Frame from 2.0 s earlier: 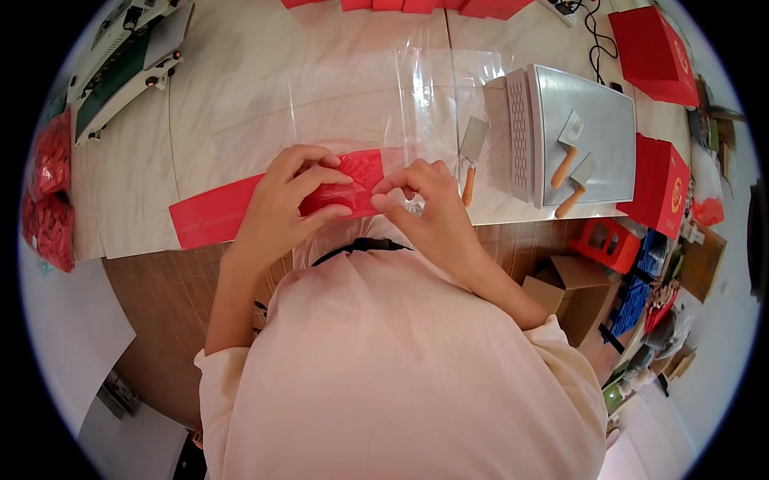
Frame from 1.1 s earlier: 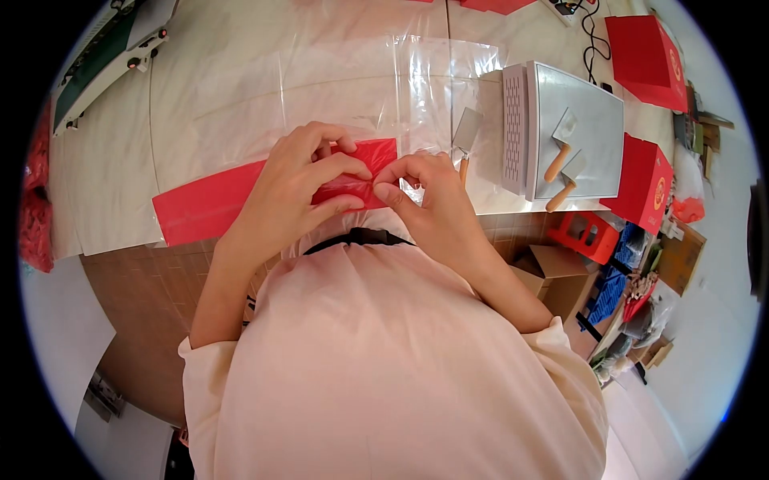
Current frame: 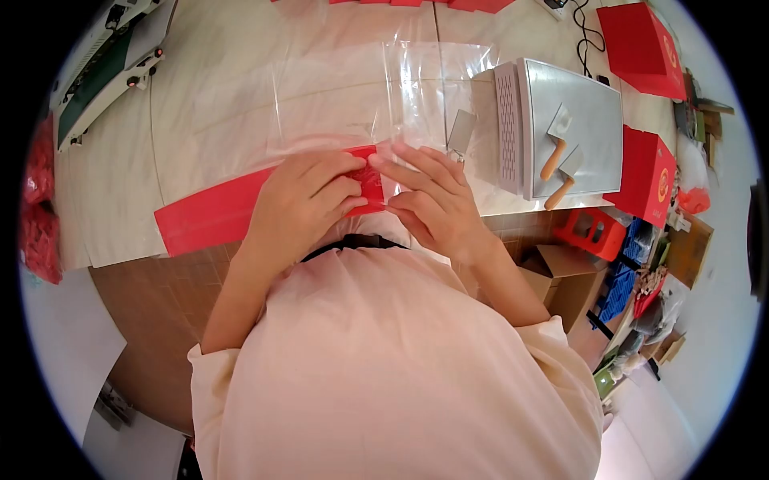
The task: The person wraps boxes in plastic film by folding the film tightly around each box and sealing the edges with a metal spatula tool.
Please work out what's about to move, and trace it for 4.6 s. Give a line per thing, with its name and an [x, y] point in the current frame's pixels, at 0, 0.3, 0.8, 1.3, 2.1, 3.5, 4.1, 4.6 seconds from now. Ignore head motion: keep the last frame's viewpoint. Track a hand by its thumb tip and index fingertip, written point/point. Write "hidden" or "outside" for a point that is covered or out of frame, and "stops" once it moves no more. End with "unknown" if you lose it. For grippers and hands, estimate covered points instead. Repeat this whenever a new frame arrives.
left hand: [354, 202]/[353, 187] [353, 200]/[350, 189] [344, 176]/[350, 169] [304, 165]/[317, 154] [330, 214]/[336, 179] [328, 214]/[331, 184] [319, 190]/[327, 163] [337, 173]/[350, 147]
right hand: [393, 202]/[398, 196] [388, 200]/[391, 196] [391, 183]/[402, 182] [394, 185]/[406, 184] [360, 204]/[365, 194] stops

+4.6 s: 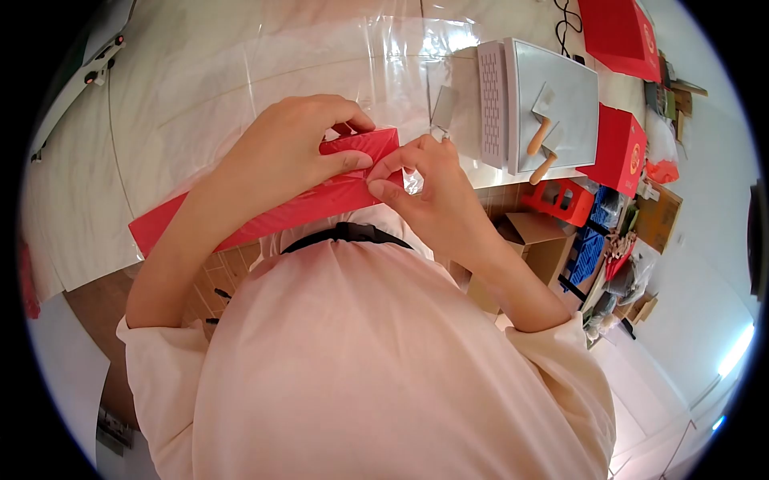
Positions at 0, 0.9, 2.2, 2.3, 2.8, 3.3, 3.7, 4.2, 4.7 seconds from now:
left hand: [354, 158]/[365, 129] [358, 153]/[363, 133] [356, 151]/[359, 131] [353, 152]/[357, 131] [352, 154]/[358, 134] [353, 154]/[358, 136] [341, 155]/[347, 135] [348, 164]/[352, 139] [328, 204]/[339, 168]
right hand: [376, 190]/[378, 180] [376, 192]/[376, 181] [373, 192]/[375, 184] [373, 191]/[375, 183] [368, 192]/[374, 178] [374, 196]/[375, 186] [380, 196]/[379, 187] [387, 199]/[394, 191] [378, 198]/[382, 184]

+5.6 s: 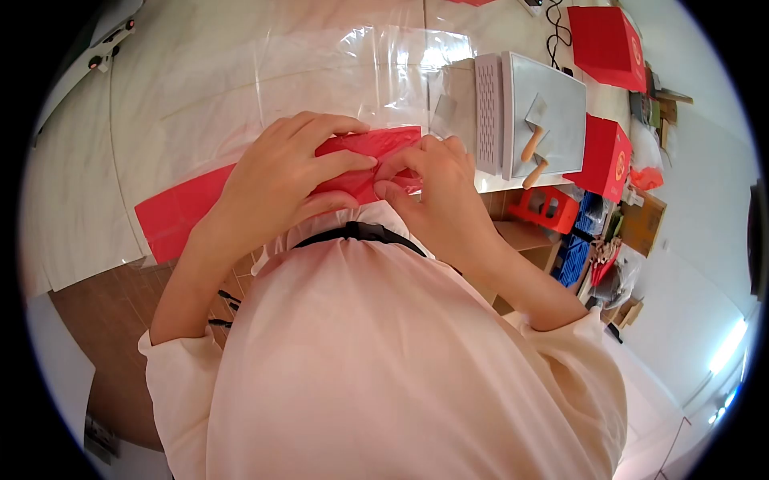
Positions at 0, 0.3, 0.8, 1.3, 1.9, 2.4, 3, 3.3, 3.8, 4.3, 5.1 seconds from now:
long red box in clear film: [276, 186] [276, 185] [275, 187] [277, 185] [277, 184] [280, 183] [299, 178] [304, 177] [311, 174] [309, 177] [307, 181]
left hand: [344, 201]/[355, 160] [343, 200]/[354, 163] [344, 202]/[355, 164] [345, 203]/[354, 166] [347, 201]/[352, 166] [346, 200]/[358, 166] [368, 184]/[371, 173] [373, 175]/[377, 168] [374, 171]/[380, 161] [373, 169]/[391, 148] [355, 189]/[347, 163]
right hand: [387, 190]/[389, 183] [390, 188]/[388, 182] [382, 192]/[386, 184] [379, 192]/[384, 183] [381, 191]/[389, 183] [405, 196]/[408, 187] [414, 192]/[423, 182] [412, 180]/[424, 170] [424, 146]/[438, 142] [396, 177]/[410, 162] [397, 161]/[408, 152]

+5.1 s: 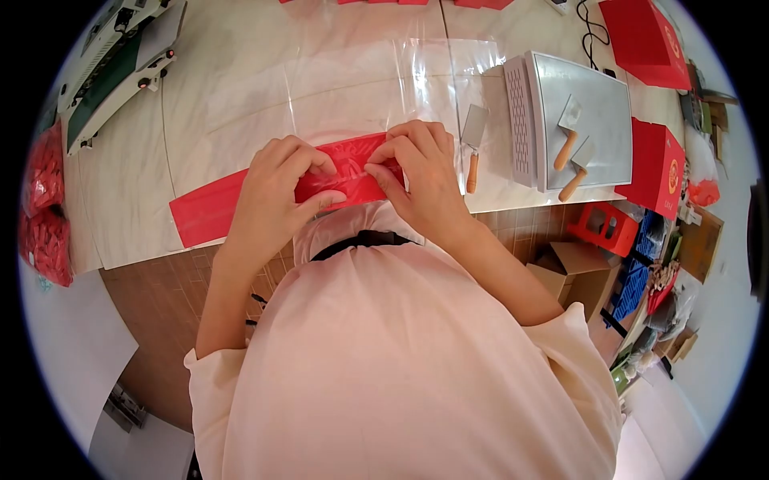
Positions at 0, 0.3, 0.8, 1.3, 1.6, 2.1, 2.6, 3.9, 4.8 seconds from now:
long red box in clear film: [286, 187] [282, 187] [273, 192] [281, 189] [284, 185] [302, 186] [285, 192] [290, 191] [293, 185]
metal spatula with wooden handle: [579, 168] [579, 168] [579, 168] [579, 168] [579, 168] [580, 169] [601, 167] [458, 241] [583, 163]
left hand: [334, 195]/[322, 172] [334, 197]/[322, 173] [265, 187]/[263, 165] [356, 191]/[336, 176] [356, 182]/[336, 173] [352, 173]/[338, 173] [334, 171]/[323, 171] [376, 173]/[370, 164] [360, 185]/[355, 175]
right hand: [374, 168]/[380, 158] [392, 176]/[406, 160] [391, 189]/[401, 184] [394, 171]/[416, 167] [391, 168]/[415, 166] [592, 158]/[601, 168] [596, 175]/[592, 177] [489, 264]/[496, 236] [578, 166]/[588, 173]

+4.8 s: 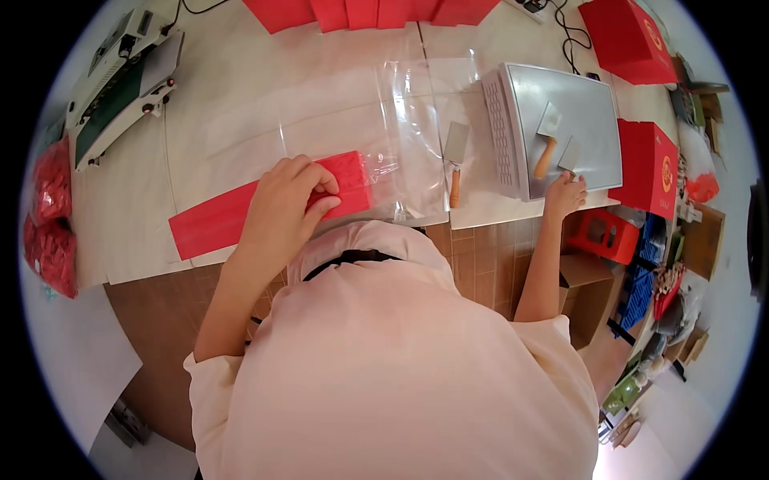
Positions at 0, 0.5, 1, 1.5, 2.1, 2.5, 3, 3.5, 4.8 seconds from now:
left hand: [330, 200]/[324, 191] [326, 201]/[326, 194] [329, 196]/[323, 185] [330, 194]/[323, 186] [334, 194]/[332, 185] [333, 195]/[328, 183] [332, 190]/[328, 181] [321, 169]/[315, 159] [349, 182]/[336, 169]
right hand: [563, 173]/[574, 179] [360, 214]/[345, 178] [360, 192]/[374, 182] [359, 188]/[370, 179] [358, 189]/[368, 181] [360, 190]/[366, 182] [358, 186]/[368, 183] [360, 186]/[372, 184] [558, 160]/[548, 163]

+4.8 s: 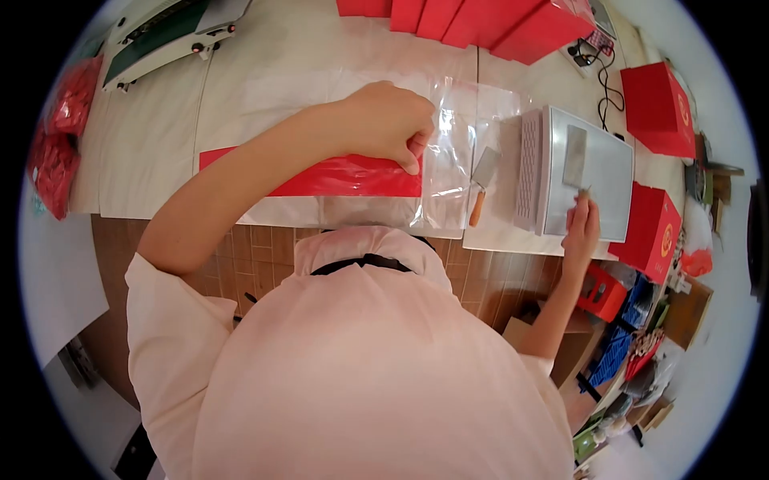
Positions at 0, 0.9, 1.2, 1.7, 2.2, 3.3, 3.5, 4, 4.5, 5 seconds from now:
long red box in clear film: [312, 172] [309, 170] [312, 169] [304, 170] [304, 166] [304, 166] [298, 166] [285, 168] [241, 171] [270, 165]
metal spatula with wooden handle: [579, 182] [357, 202] [382, 198] [408, 195] [516, 222] [569, 188] stops
left hand: [408, 166]/[400, 151] [408, 167]/[412, 136] [440, 112]/[420, 122] [391, 94]/[378, 115] [353, 151]/[373, 124] [174, 170]/[183, 166] [191, 163]/[205, 169] [163, 162]/[173, 166] [169, 180]/[195, 185] [200, 166]/[203, 177]
right hand: [583, 200]/[572, 201] [379, 234]/[393, 228] [395, 235]/[405, 230] [413, 227]/[423, 237] [510, 247]/[511, 254] [461, 138]/[432, 168] [434, 153]/[432, 169] [501, 159]/[504, 166] [278, 199]/[246, 134] [273, 196]/[246, 133]

